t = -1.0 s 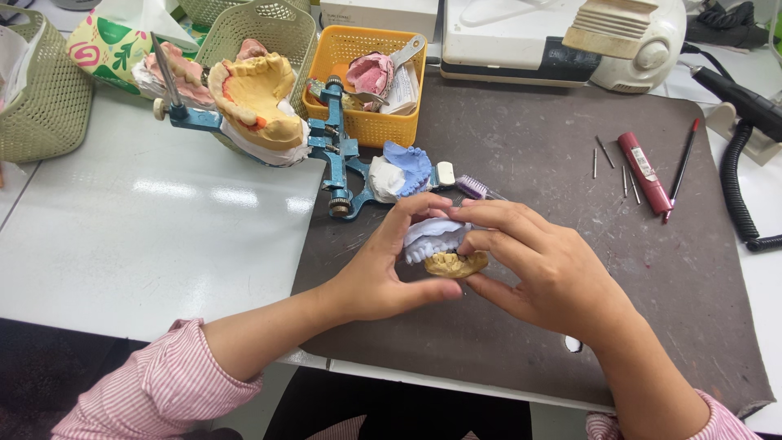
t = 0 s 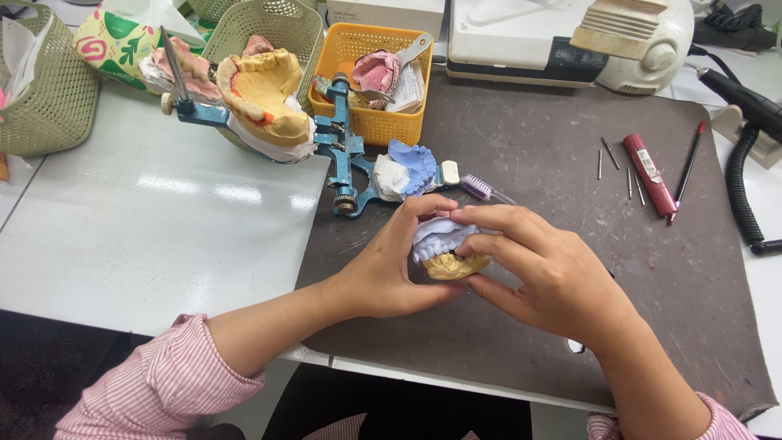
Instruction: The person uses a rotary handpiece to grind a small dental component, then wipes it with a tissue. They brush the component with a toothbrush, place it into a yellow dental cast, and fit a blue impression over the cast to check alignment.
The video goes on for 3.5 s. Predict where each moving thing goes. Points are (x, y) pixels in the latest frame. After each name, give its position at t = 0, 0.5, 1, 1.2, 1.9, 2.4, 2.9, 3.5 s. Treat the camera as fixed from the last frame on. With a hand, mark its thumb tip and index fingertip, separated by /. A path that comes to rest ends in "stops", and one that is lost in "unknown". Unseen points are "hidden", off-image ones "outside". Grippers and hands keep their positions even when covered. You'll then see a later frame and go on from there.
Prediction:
pale blue dental cast: (440, 238) (446, 242) (474, 200) (456, 207) (455, 221) (452, 221) (439, 213) (429, 206)
small yellow dental cast: (455, 265) (458, 271) (467, 234) (450, 240) (429, 218) (426, 218) (418, 212) (428, 237)
left hand: (454, 291)/(453, 206) (452, 285)/(446, 213) (446, 255)/(433, 179) (426, 213)/(474, 216) (422, 216)/(452, 193) (421, 216)/(449, 195) (443, 221)/(445, 193) (407, 182)/(450, 208)
right hand: (468, 281)/(467, 249) (467, 282)/(470, 227) (464, 250)/(496, 200) (448, 256)/(483, 213) (463, 241)/(469, 195) (459, 241)/(463, 194) (443, 255)/(444, 209) (451, 253)/(447, 240)

